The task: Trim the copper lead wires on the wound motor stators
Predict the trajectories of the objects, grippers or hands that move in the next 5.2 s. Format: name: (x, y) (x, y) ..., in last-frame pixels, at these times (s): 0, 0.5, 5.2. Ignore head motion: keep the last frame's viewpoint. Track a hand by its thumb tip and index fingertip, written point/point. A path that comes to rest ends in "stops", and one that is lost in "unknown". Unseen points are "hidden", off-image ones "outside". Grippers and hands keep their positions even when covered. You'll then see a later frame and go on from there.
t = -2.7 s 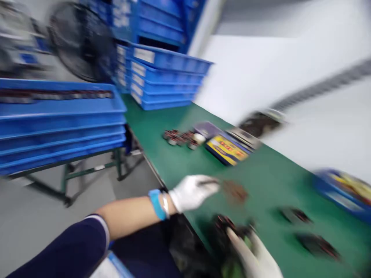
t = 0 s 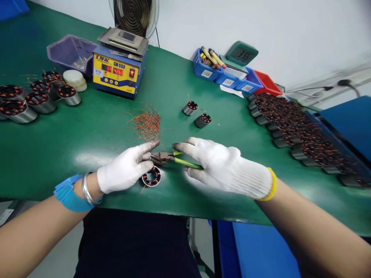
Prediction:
copper-wound motor stator: (19, 111) (19, 111) (96, 175)
left hand: (157, 164)/(160, 141) (156, 163)/(158, 140) (106, 172)/(92, 145)
right hand: (190, 167)/(176, 148) (194, 165)/(179, 147) (139, 179)/(133, 162)

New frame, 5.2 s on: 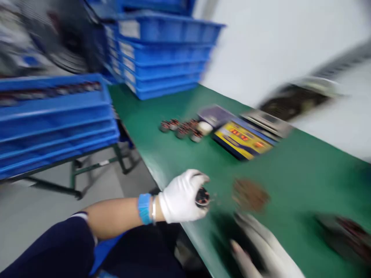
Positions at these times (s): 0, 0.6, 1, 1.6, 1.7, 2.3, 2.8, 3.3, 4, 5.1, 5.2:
copper-wound motor stator: (202, 198) (218, 228) (218, 223) (216, 225) (215, 225) (219, 226) (217, 225) (220, 228) (217, 226) (220, 235) (225, 238)
left hand: (206, 202)/(208, 176) (223, 243)/(225, 191) (223, 249)/(225, 188) (223, 238)/(223, 187) (223, 238)/(224, 186) (222, 235)/(226, 187) (217, 236)/(230, 194) (229, 243)/(237, 230) (220, 235)/(232, 232) (224, 238)/(228, 241) (227, 241)/(227, 241)
right hand: (232, 237)/(230, 216) (217, 254)/(233, 229) (212, 254)/(234, 245) (237, 229)/(239, 231) (230, 226)/(231, 229) (232, 225)/(229, 225) (228, 250)/(241, 223) (234, 252)/(226, 251) outside (268, 259)/(250, 237) (247, 261)/(240, 250)

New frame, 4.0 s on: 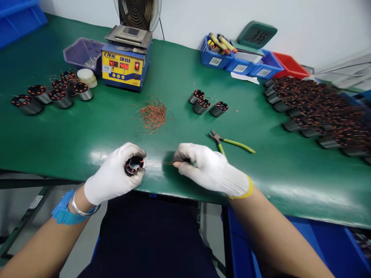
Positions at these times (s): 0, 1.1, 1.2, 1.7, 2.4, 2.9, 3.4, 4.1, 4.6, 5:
green-handled cutting pliers: (225, 144) (225, 144) (225, 144) (225, 144) (225, 144) (225, 144) (225, 144) (225, 144) (226, 154) (197, 159)
copper-wound motor stator: (134, 164) (140, 167) (141, 168) (138, 169) (146, 174) (145, 176) (142, 168) (134, 166) (133, 156) (135, 153)
left hand: (140, 168)/(144, 158) (143, 166)/(147, 165) (144, 167)/(147, 166) (132, 167)/(129, 138) (131, 166)/(144, 172) (134, 166)/(144, 173) (144, 176)/(149, 156) (142, 170)/(136, 148) (139, 154)/(138, 159) (143, 151)/(142, 157)
right hand: (176, 162)/(175, 162) (158, 157)/(154, 150) (152, 171)/(153, 164) (148, 169)/(153, 177) (160, 171)/(164, 176) (158, 171)/(162, 177) (154, 165)/(156, 171) (224, 170)/(239, 138) (231, 164)/(230, 154) (195, 182)/(184, 161)

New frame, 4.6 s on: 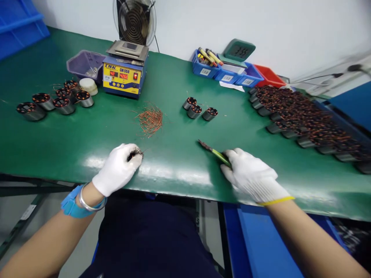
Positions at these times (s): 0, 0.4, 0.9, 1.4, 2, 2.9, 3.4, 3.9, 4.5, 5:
green-handled cutting pliers: (218, 154) (192, 158) (166, 172) (168, 143) (163, 140) (167, 139) (161, 151) (160, 147) (169, 140) (165, 151)
copper-wound motor stator: (134, 158) (135, 155) (135, 157) (134, 169) (151, 158) (151, 153) (148, 161) (145, 160) (152, 150) (143, 159)
left hand: (139, 156)/(139, 161) (143, 153)/(142, 159) (143, 154)/(144, 158) (142, 174)/(139, 159) (137, 168)/(131, 160) (145, 160)/(137, 160) (145, 166)/(146, 145) unknown
right hand: (223, 164)/(222, 155) (191, 180)/(181, 161) (165, 189)/(163, 180) (160, 158)/(160, 149) (151, 162)/(156, 149) (151, 160)/(158, 146) (150, 172)/(151, 151) (149, 170)/(152, 153) (154, 152)/(160, 144) (160, 164)/(159, 149)

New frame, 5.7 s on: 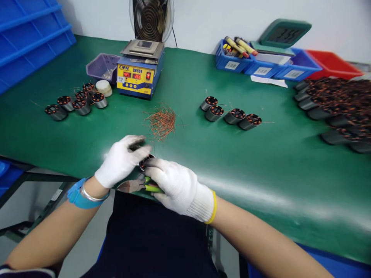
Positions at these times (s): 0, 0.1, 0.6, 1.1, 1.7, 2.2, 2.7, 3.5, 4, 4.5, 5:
green-handled cutting pliers: (143, 185) (143, 185) (180, 154) (181, 147) (172, 167) (174, 167) (176, 161) (161, 150) (142, 185) (273, 187) (251, 161)
copper-wound motor stator: (147, 163) (148, 163) (148, 163) (141, 171) (144, 169) (146, 169) (147, 169) (149, 169) (146, 168) (216, 123) (216, 123)
left hand: (147, 143)/(145, 141) (158, 150)/(155, 150) (143, 173)/(130, 132) (141, 181)/(130, 136) (147, 159)/(144, 133) (146, 157)/(146, 135) (144, 156)/(145, 135) (144, 157)/(146, 135) (122, 140)/(115, 124) (168, 217)/(182, 179) (219, 185)/(215, 147)
right hand: (151, 189)/(143, 175) (152, 189)/(143, 175) (169, 177)/(167, 166) (174, 160)/(170, 147) (184, 181)/(174, 161) (185, 181)/(176, 162) (185, 167)/(177, 155) (176, 154)/(170, 149) (155, 187)/(146, 170) (267, 191)/(262, 178) (247, 165)/(252, 154)

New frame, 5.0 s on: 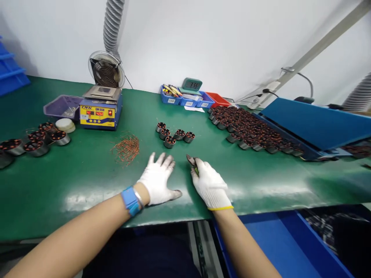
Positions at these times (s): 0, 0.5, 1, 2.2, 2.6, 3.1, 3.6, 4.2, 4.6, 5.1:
green-handled cutting pliers: (194, 165) (195, 166) hidden (193, 174) stops
copper-wound motor stator: (3, 159) (3, 159) (23, 175) (128, 200) (127, 199) stops
left hand: (180, 191)/(172, 160) (126, 156)/(105, 133) (48, 172)/outside (136, 206)/(118, 167) (135, 203)/(114, 165) (134, 202)/(119, 168) (132, 205)/(121, 187) (119, 197)/(112, 195) (108, 190)/(104, 189) (105, 194)/(103, 198)

